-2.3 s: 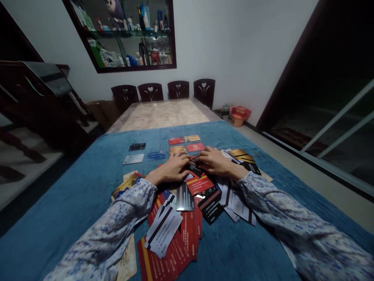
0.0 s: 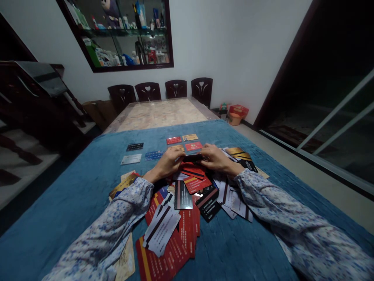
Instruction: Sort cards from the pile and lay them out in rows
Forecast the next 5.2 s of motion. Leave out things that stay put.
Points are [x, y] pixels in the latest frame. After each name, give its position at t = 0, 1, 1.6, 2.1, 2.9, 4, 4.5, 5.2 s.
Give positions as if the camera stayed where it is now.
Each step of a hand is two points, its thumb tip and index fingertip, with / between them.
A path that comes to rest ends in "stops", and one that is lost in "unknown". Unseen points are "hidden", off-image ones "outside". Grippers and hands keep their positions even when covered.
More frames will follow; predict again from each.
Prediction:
black card with white text: [193, 158] [191, 155] [190, 158] [189, 155] [188, 156] [165, 153] [143, 149] [134, 147]
left hand: [182, 158]/[186, 159] [179, 158]/[186, 152] [181, 158]/[187, 151] [179, 162]/[186, 151] [181, 163]/[185, 151] [158, 160]/[162, 153] [137, 157]/[142, 148] [130, 154]/[134, 148]
right hand: [199, 161]/[196, 161] [195, 152]/[193, 152] [194, 155]/[191, 154] [197, 157]/[192, 150] [197, 161]/[192, 147] [176, 158]/[173, 150] [154, 154]/[154, 148] [145, 151]/[144, 147]

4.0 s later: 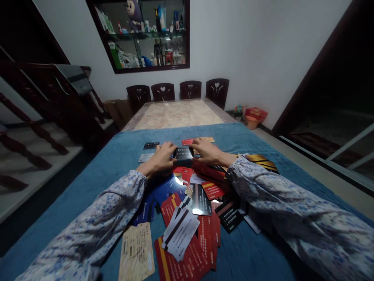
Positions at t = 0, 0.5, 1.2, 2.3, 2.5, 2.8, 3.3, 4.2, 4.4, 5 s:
black card with white text: [183, 154] [161, 148] [152, 145] stops
left hand: [174, 160]/[178, 153] [154, 155]/[159, 147] [146, 151]/[150, 145] [146, 151]/[150, 147] [146, 151]/[150, 146] [146, 150]/[149, 146] [150, 142]/[152, 143] [188, 152]/[190, 156] [197, 158]/[199, 161] [203, 170]/[205, 172]
right hand: [192, 160]/[189, 151] [170, 154]/[170, 147] [160, 150]/[159, 145] [159, 149]/[158, 147] [159, 149]/[158, 147] [158, 149]/[158, 146] [166, 141]/[163, 142] [202, 145]/[200, 148] [211, 147]/[209, 151] [218, 165]/[218, 165]

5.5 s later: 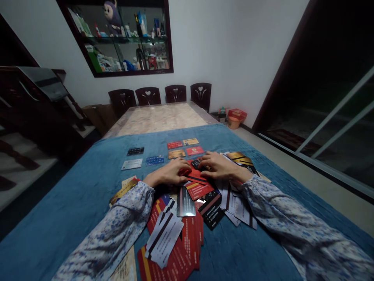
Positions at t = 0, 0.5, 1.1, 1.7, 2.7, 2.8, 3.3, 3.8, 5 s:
red card with black stripe: [195, 176] [194, 175] [193, 168] [192, 164] [191, 163] [191, 163] [191, 162] [191, 159] [175, 145]
left hand: [187, 180]/[190, 177] [189, 178]/[190, 174] [187, 168]/[188, 173] [183, 167]/[188, 168] [182, 163]/[190, 158] [182, 162]/[189, 158] [182, 161]/[188, 158] [182, 167]/[189, 154] [169, 151]/[170, 147]
right hand: [200, 174]/[199, 172] [199, 182]/[200, 175] [200, 167]/[197, 170] [203, 165]/[195, 164] [200, 164]/[194, 156] [199, 165]/[194, 156] [201, 166]/[195, 154] [199, 165]/[195, 154] [183, 149]/[182, 146]

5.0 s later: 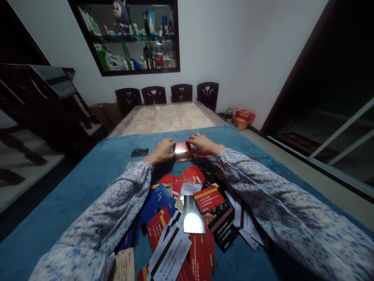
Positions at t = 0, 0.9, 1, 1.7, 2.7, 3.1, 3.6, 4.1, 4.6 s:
left hand: [174, 153]/[176, 149] [174, 152]/[175, 150] [174, 152]/[175, 150] [174, 151]/[176, 150] [178, 154]/[181, 151] [183, 162]/[187, 159] [196, 180]/[199, 179] [205, 202]/[204, 192] [206, 212]/[203, 200]
right hand: [190, 152]/[189, 148] [188, 149]/[186, 147] [188, 148]/[186, 147] [189, 149]/[185, 147] [189, 147]/[186, 143] [194, 148]/[194, 150] [207, 165]/[208, 166] [213, 185]/[209, 182] [211, 191]/[207, 188]

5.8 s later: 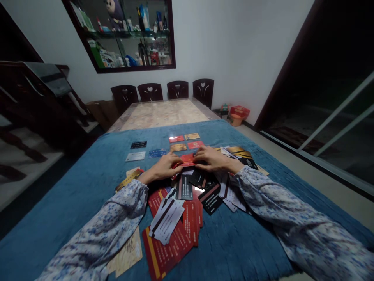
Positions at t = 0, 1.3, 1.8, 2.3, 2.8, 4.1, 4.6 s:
red card with yellow stripe: [188, 167] [185, 157] [185, 154] [184, 152] [187, 155] [181, 156] [181, 155]
left hand: [183, 167]/[183, 169] [178, 157]/[179, 163] [177, 156]/[179, 161] [178, 160]/[183, 158] [178, 156]/[183, 150] [171, 159]/[176, 152] [171, 161]/[177, 151]
right hand: [195, 166]/[193, 167] [195, 157]/[189, 155] [194, 154]/[190, 153] [190, 147]/[188, 146] [185, 152]/[179, 148] [191, 156]/[184, 150] [189, 158]/[183, 148]

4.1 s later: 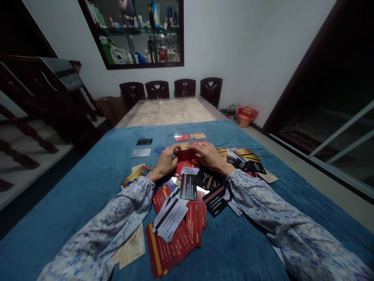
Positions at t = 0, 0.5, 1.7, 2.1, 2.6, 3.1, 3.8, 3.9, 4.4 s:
red card with yellow stripe: [186, 155] [185, 154] [184, 142] [183, 136] stops
left hand: [176, 158]/[181, 151] [176, 159]/[182, 150] [178, 150]/[179, 141] [176, 143]/[177, 138] stops
right hand: [196, 155]/[189, 149] [194, 157]/[188, 147] [192, 148]/[188, 139] [191, 142]/[189, 138] [189, 140]/[186, 136] [188, 141]/[186, 138] [190, 140]/[185, 138] [190, 139]/[186, 138] [190, 137]/[188, 134]

